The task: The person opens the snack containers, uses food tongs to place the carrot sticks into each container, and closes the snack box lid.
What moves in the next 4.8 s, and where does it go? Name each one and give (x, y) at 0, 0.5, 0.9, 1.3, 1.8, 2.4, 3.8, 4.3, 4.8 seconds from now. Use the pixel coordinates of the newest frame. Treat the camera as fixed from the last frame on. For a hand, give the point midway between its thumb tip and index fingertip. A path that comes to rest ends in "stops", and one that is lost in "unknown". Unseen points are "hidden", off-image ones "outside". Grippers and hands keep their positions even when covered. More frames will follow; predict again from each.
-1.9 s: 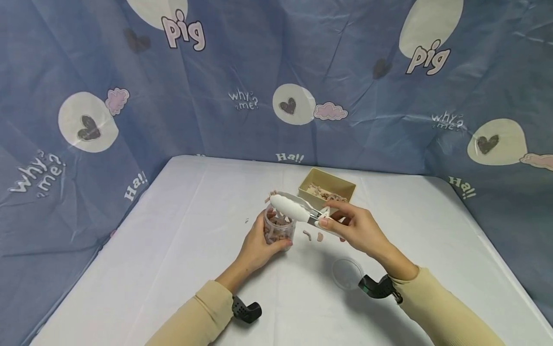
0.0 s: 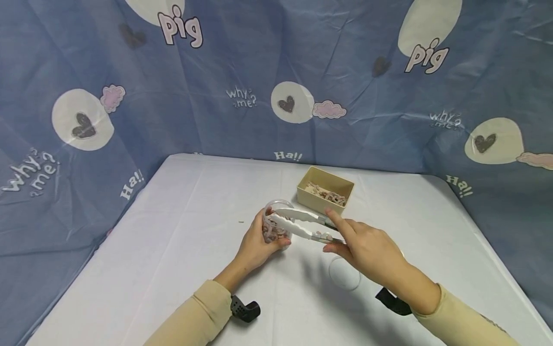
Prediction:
white and steel food tongs: (325, 230) (355, 196) (367, 193) (355, 186) (341, 187) (340, 190) (349, 192) stops
right hand: (320, 229) (348, 196) (359, 188) (353, 191) (341, 187) (333, 188) (345, 202) stops

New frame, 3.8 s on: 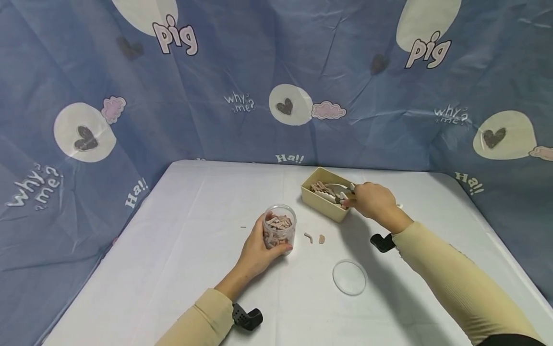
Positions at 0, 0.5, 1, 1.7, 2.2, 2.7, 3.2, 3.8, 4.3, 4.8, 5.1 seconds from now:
white and steel food tongs: (350, 194) (351, 195) (349, 196) (353, 190) (358, 186) (361, 183) (361, 183) (354, 183) (346, 187) (339, 196) (333, 202)
bunch of pinkish snack sticks: hidden hidden (320, 189) (322, 176) (324, 168) (328, 162) (324, 159) (315, 160) (305, 163) (294, 172) (286, 180)
right hand: (346, 204) (347, 206) (347, 204) (353, 199) (358, 194) (361, 195) (360, 195) (353, 191) (347, 193) (340, 199) (335, 207)

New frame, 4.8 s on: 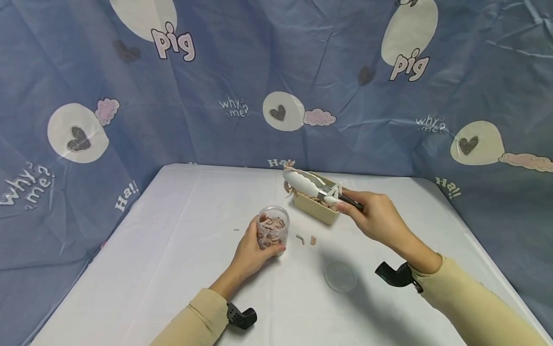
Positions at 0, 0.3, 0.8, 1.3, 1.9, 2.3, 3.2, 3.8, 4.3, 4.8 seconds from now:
white and steel food tongs: (331, 196) (325, 201) (319, 210) (317, 218) (315, 220) (316, 220) (319, 223) (318, 225) (317, 232) (364, 211)
bunch of pinkish snack sticks: (289, 173) (281, 180) (273, 193) (269, 204) (268, 207) (267, 210) (270, 224) hidden hidden hidden
right hand: (332, 199) (327, 206) (321, 215) (317, 221) (314, 224) (315, 225) (319, 227) (318, 230) (314, 236) (362, 215)

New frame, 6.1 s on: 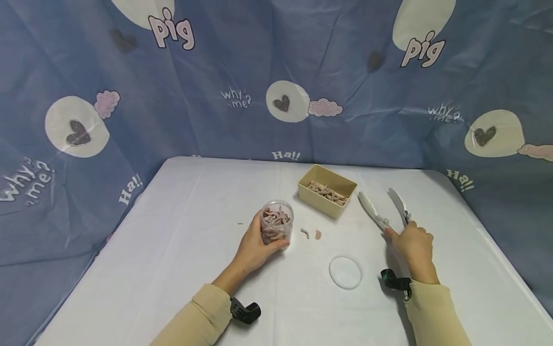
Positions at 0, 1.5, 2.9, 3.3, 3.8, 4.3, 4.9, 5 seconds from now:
white and steel food tongs: (395, 220) (397, 231) stops
clear round lid: (345, 272) (341, 273) (315, 214) (281, 207) (276, 212) (275, 216) stops
right hand: (394, 230) (327, 268) (307, 217) (280, 215) (270, 218) (269, 220) (265, 217) (264, 217)

